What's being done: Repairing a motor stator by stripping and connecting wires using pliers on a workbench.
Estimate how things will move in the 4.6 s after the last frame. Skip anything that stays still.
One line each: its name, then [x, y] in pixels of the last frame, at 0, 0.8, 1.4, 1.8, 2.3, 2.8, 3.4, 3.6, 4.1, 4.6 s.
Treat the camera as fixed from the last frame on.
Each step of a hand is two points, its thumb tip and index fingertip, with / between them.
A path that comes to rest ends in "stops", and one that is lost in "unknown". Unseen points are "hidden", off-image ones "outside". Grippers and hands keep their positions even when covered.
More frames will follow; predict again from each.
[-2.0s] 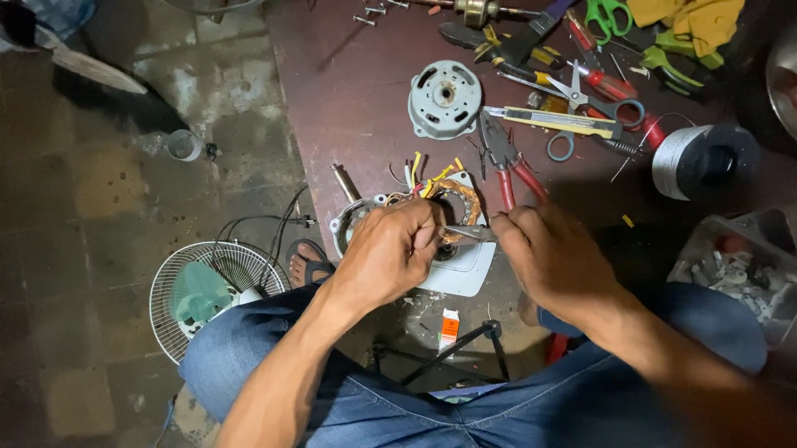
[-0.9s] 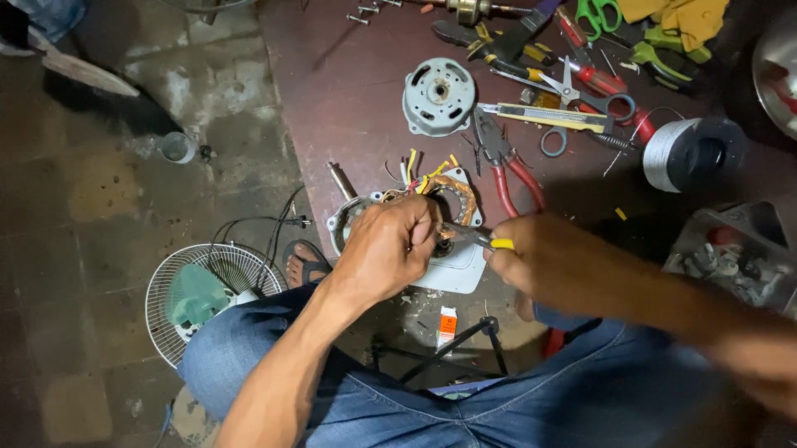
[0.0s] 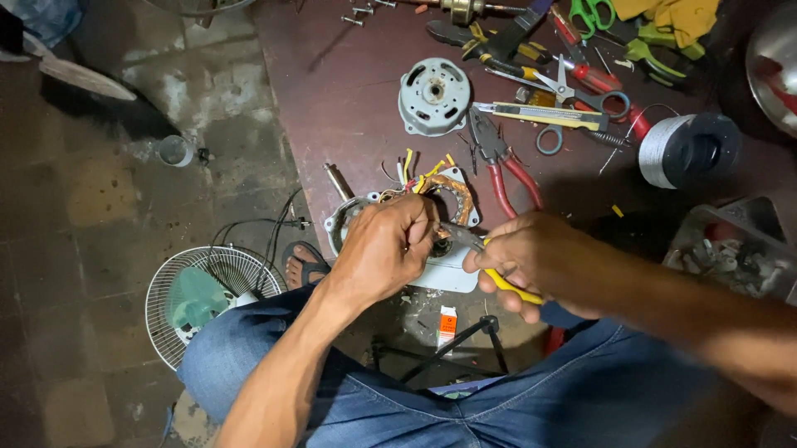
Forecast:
yellow-handled needle-nose pliers: [488, 258] [489, 261] [483, 261] [480, 259] [478, 255] [479, 253] [482, 267] [487, 267] [559, 152] [560, 164]
right hand: [483, 251]/[481, 268] [480, 265]/[476, 284] [482, 267]/[477, 288] [477, 265]/[470, 284] [474, 266]/[479, 297] [473, 264]/[474, 295] [472, 274]/[458, 283] [480, 270]/[465, 282] [558, 163]/[569, 156] [460, 208]/[463, 192]

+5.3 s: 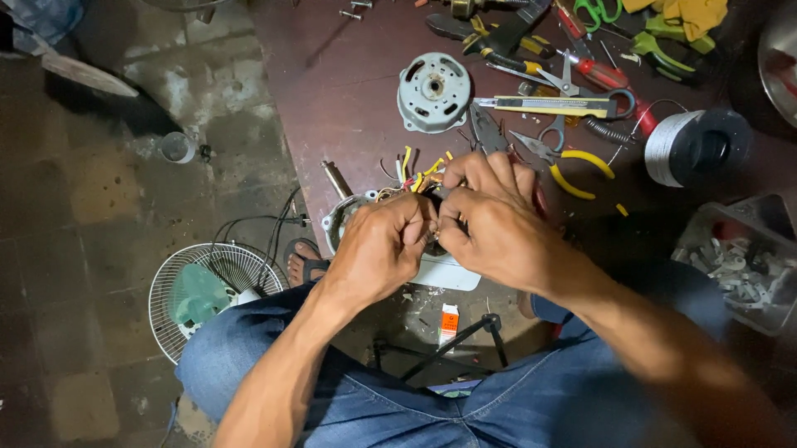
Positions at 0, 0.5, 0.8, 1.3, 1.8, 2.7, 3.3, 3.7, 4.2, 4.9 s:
left hand: [406, 235]/[398, 243] [422, 232]/[408, 243] [424, 234]/[409, 243] [407, 234]/[397, 242] [406, 236]/[397, 243] [413, 232]/[396, 242] stops
right hand: [448, 222]/[451, 228] [446, 224]/[457, 228] [453, 215]/[458, 213] [448, 204]/[450, 216] [443, 211]/[451, 216] [450, 230]/[453, 222] [443, 212]/[449, 216] [451, 218]/[454, 218] [456, 230]/[458, 220] [439, 234]/[458, 221]

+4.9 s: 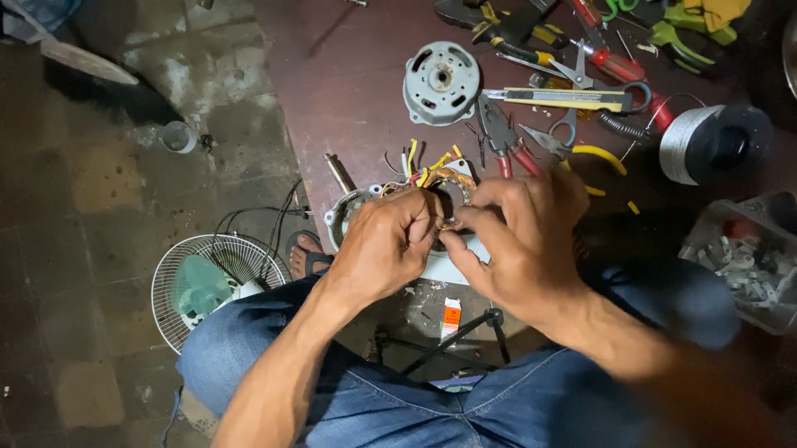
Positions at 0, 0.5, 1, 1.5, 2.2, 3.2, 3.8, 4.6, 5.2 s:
yellow-handled needle-nose pliers: [572, 154] [572, 154] [572, 154] [572, 154] [572, 154] [566, 158] [516, 250] [490, 283] [488, 275]
right hand: [445, 231]/[464, 219] [443, 234]/[453, 226] [445, 233]/[446, 224] [443, 229]/[453, 220] [446, 226]/[453, 220] [580, 187]/[580, 155] [518, 252]/[487, 261] [491, 284]/[464, 292] [487, 289]/[462, 287]

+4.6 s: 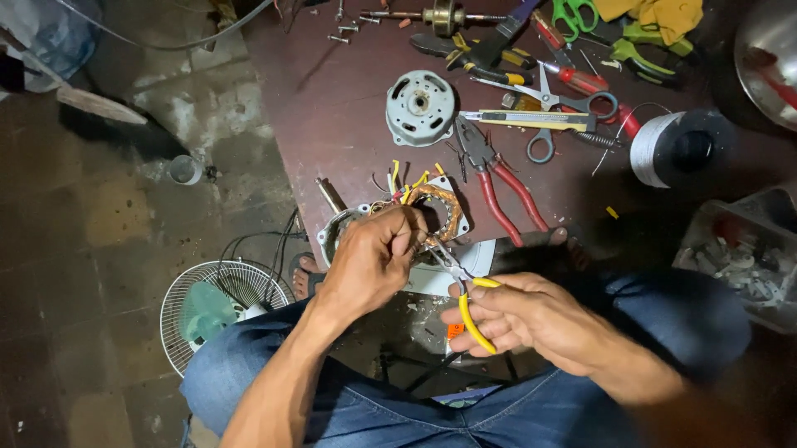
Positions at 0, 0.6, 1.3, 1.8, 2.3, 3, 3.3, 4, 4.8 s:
right hand: [469, 289]/[447, 300] [467, 295]/[446, 295] [460, 287]/[445, 306] [460, 286]/[449, 308] [458, 287]/[450, 319] [457, 288]/[451, 318] [457, 292]/[443, 309] [461, 294]/[433, 295] [462, 300]/[429, 298]

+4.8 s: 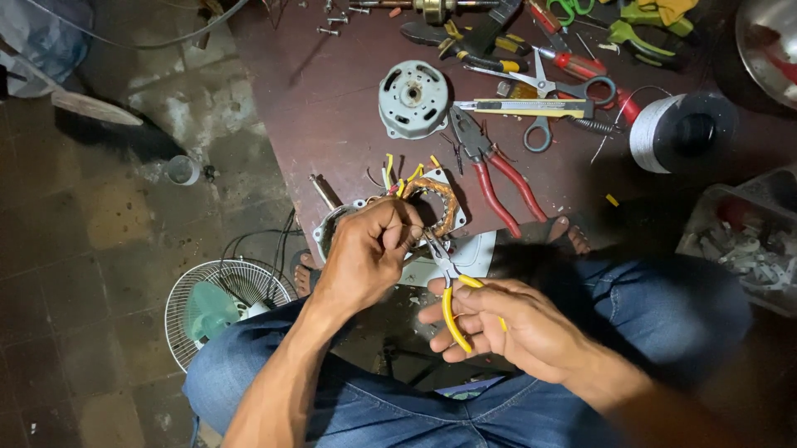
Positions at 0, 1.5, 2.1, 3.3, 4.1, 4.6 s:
yellow-handled needle-nose pliers: [453, 284] [450, 283] [452, 284] [477, 234] stops
right hand: [460, 294]/[427, 292] [453, 299]/[423, 287] [458, 299]/[430, 294] [506, 237]/[473, 216] stops

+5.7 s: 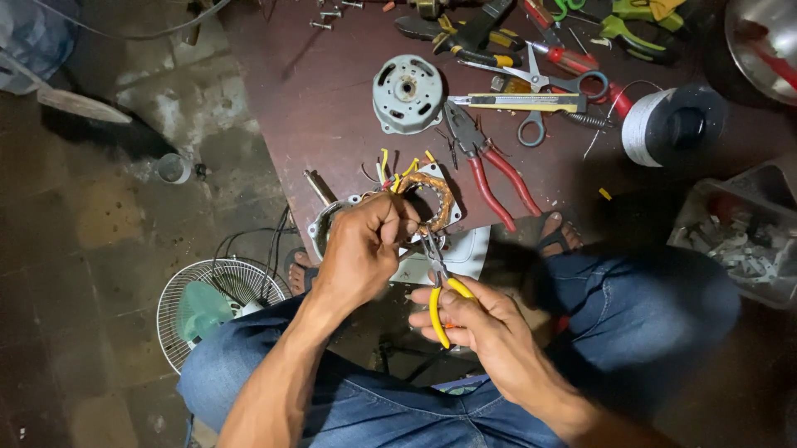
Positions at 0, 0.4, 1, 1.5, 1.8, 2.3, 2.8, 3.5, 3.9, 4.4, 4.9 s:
yellow-handled needle-nose pliers: [442, 281] [438, 279] [434, 280] [447, 281] [475, 267] [467, 272] [424, 284] [413, 280] stops
left hand: [377, 243]/[377, 245] [374, 246]/[372, 245] [372, 250]/[371, 243] [379, 241]/[376, 247] [378, 236]/[384, 242] [372, 213]/[371, 219] [361, 237]/[387, 225] [365, 244]/[391, 224] [365, 247]/[392, 229] [378, 236]/[396, 217] [382, 231]/[392, 220]
right hand: [440, 296]/[420, 295] [436, 293]/[415, 290] [432, 294]/[412, 299] [445, 296]/[425, 295] [475, 284]/[452, 281] [477, 281]/[461, 305] [427, 302]/[404, 285] [409, 293]/[389, 295] [410, 291]/[391, 290] stops

